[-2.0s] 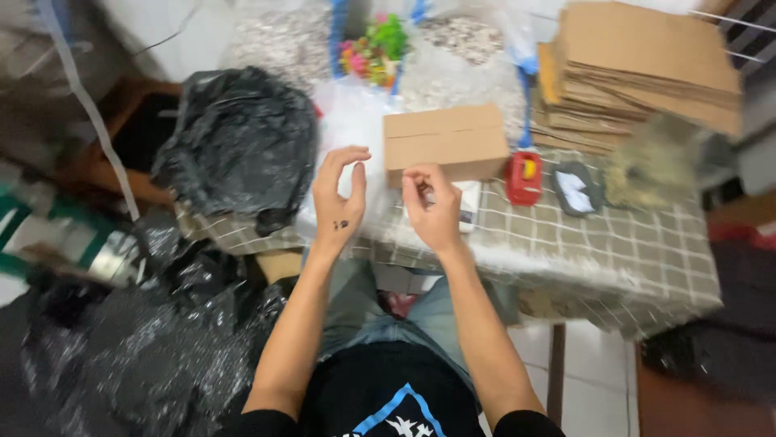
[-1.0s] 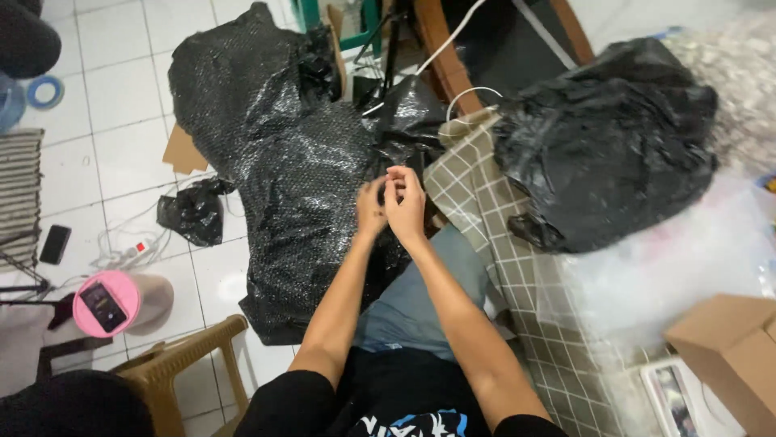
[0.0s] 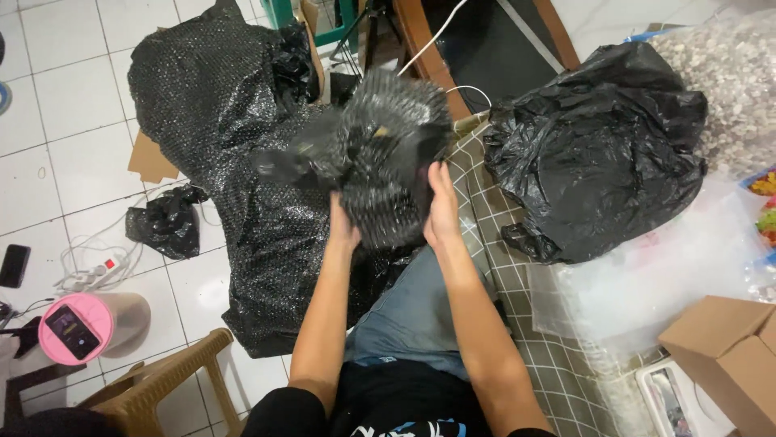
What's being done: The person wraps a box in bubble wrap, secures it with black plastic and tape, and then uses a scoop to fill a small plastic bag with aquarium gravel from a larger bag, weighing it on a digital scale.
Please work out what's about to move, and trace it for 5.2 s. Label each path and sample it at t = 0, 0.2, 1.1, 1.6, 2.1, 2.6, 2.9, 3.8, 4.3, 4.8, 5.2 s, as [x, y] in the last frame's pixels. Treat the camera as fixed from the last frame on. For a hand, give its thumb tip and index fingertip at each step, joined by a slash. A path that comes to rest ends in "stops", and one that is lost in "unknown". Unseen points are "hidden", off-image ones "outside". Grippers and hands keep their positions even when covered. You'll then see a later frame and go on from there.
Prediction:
black bubble wrap sheet: [373, 158] [349, 165] [596, 262] [653, 356] [681, 411] [701, 425] [653, 434] [638, 407] [683, 423] [686, 430] [682, 421]
left hand: [340, 185]/[356, 174] [291, 177]/[317, 155] [548, 326]/[564, 217] [695, 413]/outside [749, 424]/[758, 432] outside outside [758, 431]/[771, 414] [735, 408]/[739, 397] [722, 403]/[723, 396] [704, 389]/[705, 388]
right hand: [437, 164]/[439, 156] [427, 183]/[426, 172] [705, 339]/[721, 314] outside outside outside outside outside outside outside outside

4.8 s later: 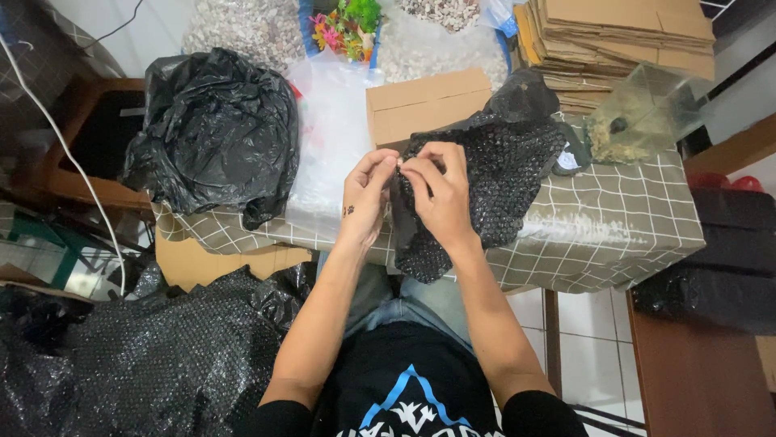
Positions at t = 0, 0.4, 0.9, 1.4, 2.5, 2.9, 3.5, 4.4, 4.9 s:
black bubble wrap sheet: [483, 176] [480, 174] [469, 178] [474, 177] [471, 183] [474, 183] [459, 182] [450, 198] [604, 155]
left hand: [392, 159]/[396, 154] [396, 161]/[401, 159] [387, 161]/[392, 156] [421, 160]/[421, 134] [415, 169]/[417, 173] [394, 159]/[395, 164] [394, 158]/[385, 158] [392, 144]/[388, 146] [412, 162]/[419, 157]
right hand: [406, 164]/[406, 167] [418, 158]/[418, 161] [449, 147]/[450, 143] [443, 152]/[438, 147] [424, 157]/[431, 140] [425, 157]/[434, 140] [462, 144]/[460, 135] [479, 143]/[489, 118] [611, 165]/[637, 138]

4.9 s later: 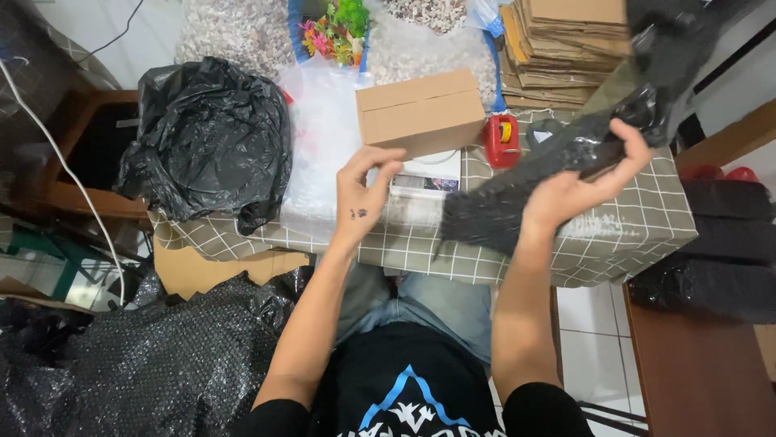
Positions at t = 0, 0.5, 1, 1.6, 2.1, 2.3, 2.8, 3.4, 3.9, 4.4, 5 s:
small brown cardboard box: [420, 114] [420, 114] [420, 114] [420, 114] [417, 111] [433, 106] [435, 117] [551, 90] [673, 62] [458, 112] [438, 145]
black bubble wrap sheet: [582, 146] [571, 129] [485, 132] [382, 167] [437, 232] [430, 209] [426, 214] [436, 172] [432, 119] [402, 198] [405, 195]
left hand: [398, 161]/[405, 156] [413, 167]/[410, 192] [391, 177]/[390, 178] [344, 162]/[336, 152] [428, 186]/[424, 176] [422, 151]/[419, 140] [420, 160]/[423, 150] [385, 115]/[394, 108] [397, 11]/outside [378, 80]/[370, 54] [352, 47]/[363, 55]
right hand: [591, 156]/[612, 127] [552, 128]/[560, 104] [434, 151]/[427, 134] [453, 122]/[454, 118] [437, 107]/[445, 83] [445, 108]/[452, 89] [453, 108]/[483, 87] [568, 94]/[610, 96] [711, 146]/outside [524, 121]/[515, 99] [480, 136]/[485, 117]

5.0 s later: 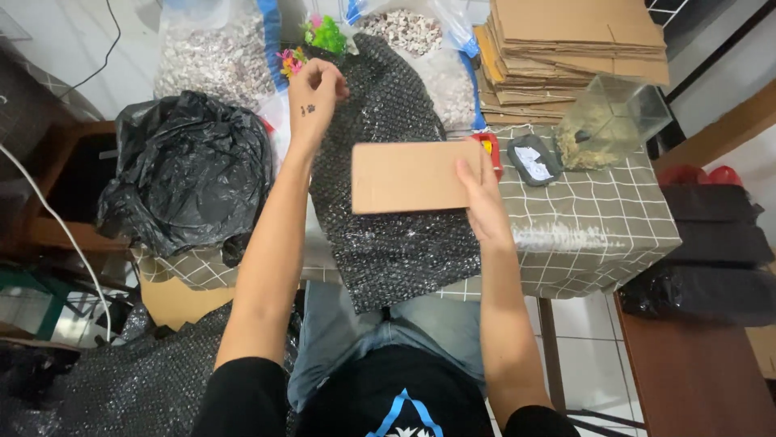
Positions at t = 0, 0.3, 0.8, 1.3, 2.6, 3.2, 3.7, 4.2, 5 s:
small brown cardboard box: [416, 177] [422, 167] [396, 175] [410, 175] [417, 156] [414, 158] [414, 148] [416, 143] [406, 142]
black bubble wrap sheet: [390, 218] [393, 218] [396, 221] [400, 135] [406, 210] [406, 208] [404, 190] [410, 181] [412, 171]
left hand: [330, 76]/[341, 83] [294, 105]/[301, 122] [343, 113]/[345, 105] [358, 70]/[359, 66] [391, 186]/[380, 152] [390, 185]/[376, 151] [389, 180]/[384, 149] [388, 166]/[385, 164] [397, 217]/[397, 160]
right hand: [460, 158]/[466, 138] [469, 144]/[484, 124] [428, 151]/[442, 122] [454, 151]/[463, 126] [451, 178]/[450, 189] [422, 265]/[414, 237] [431, 173]/[433, 173] [427, 199]/[435, 168] [472, 127]/[472, 138]

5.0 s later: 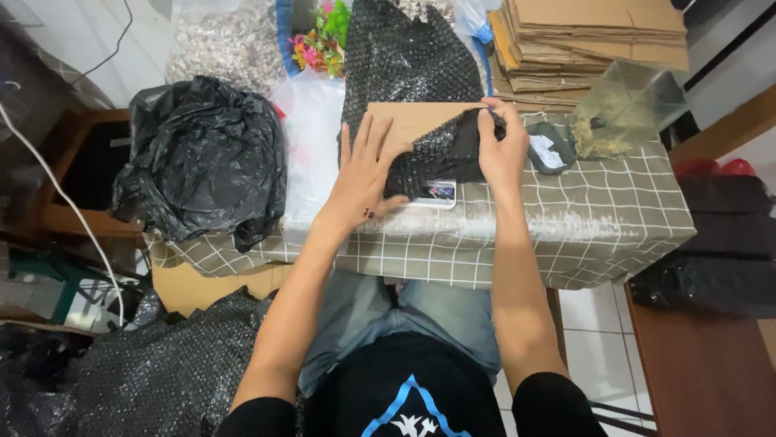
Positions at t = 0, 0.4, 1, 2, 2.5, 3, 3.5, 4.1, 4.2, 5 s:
small brown cardboard box: [418, 125] [418, 120] [419, 125] [447, 114] [444, 109] [442, 109] hidden hidden hidden hidden
black bubble wrap sheet: [424, 155] [430, 149] [433, 150] [429, 143] [427, 132] [423, 130] [429, 120] [431, 117] [430, 120] [414, 129]
left hand: [408, 202]/[409, 144] [395, 161]/[392, 148] [413, 228]/[411, 158] [435, 116]/[436, 106] [432, 114]/[432, 108] [431, 115]/[423, 103] [434, 121]/[400, 50] [423, 123]/[388, 46] [416, 118]/[377, 42] [389, 100]/[344, 47]
right hand: [486, 110]/[485, 121] [486, 116]/[491, 126] [485, 119]/[491, 131] [494, 115]/[485, 117] [447, 73]/[463, 56] [463, 76]/[471, 66] [481, 118]/[493, 80] [469, 139]/[508, 77] [461, 144]/[471, 108] [450, 172]/[463, 110]

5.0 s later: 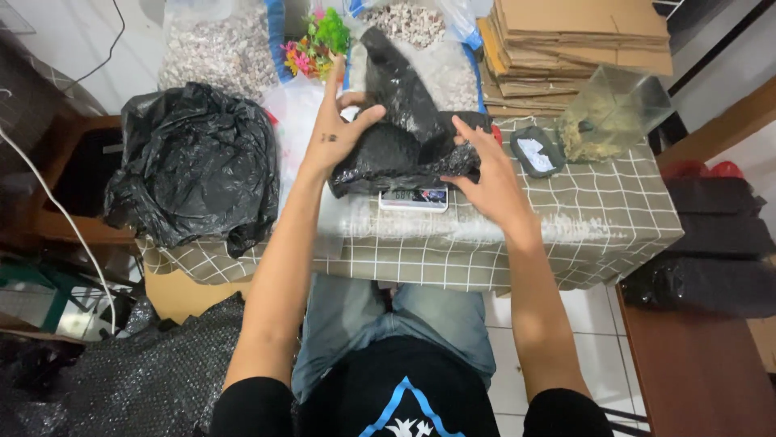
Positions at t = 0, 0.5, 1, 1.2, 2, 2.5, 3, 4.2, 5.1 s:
black bubble wrap sheet: [406, 136] [403, 151] [410, 153] [413, 159] [407, 154] [409, 149] [407, 147] [404, 129] [396, 131]
left hand: [382, 108]/[338, 57] [286, 133]/[304, 132] [383, 190]/[414, 148] [393, 169]/[427, 152] [395, 187]/[404, 182] [398, 187]/[399, 189] [405, 199]/[397, 196] [388, 170]/[363, 122] [491, 174]/[499, 139]
right hand: [442, 178]/[454, 118] [463, 175]/[440, 150] [467, 171]/[448, 150] [483, 177]/[479, 158] [440, 131]/[451, 113] [419, 175]/[443, 123] [421, 173]/[440, 123] [475, 158]/[502, 116] [500, 150]/[505, 154]

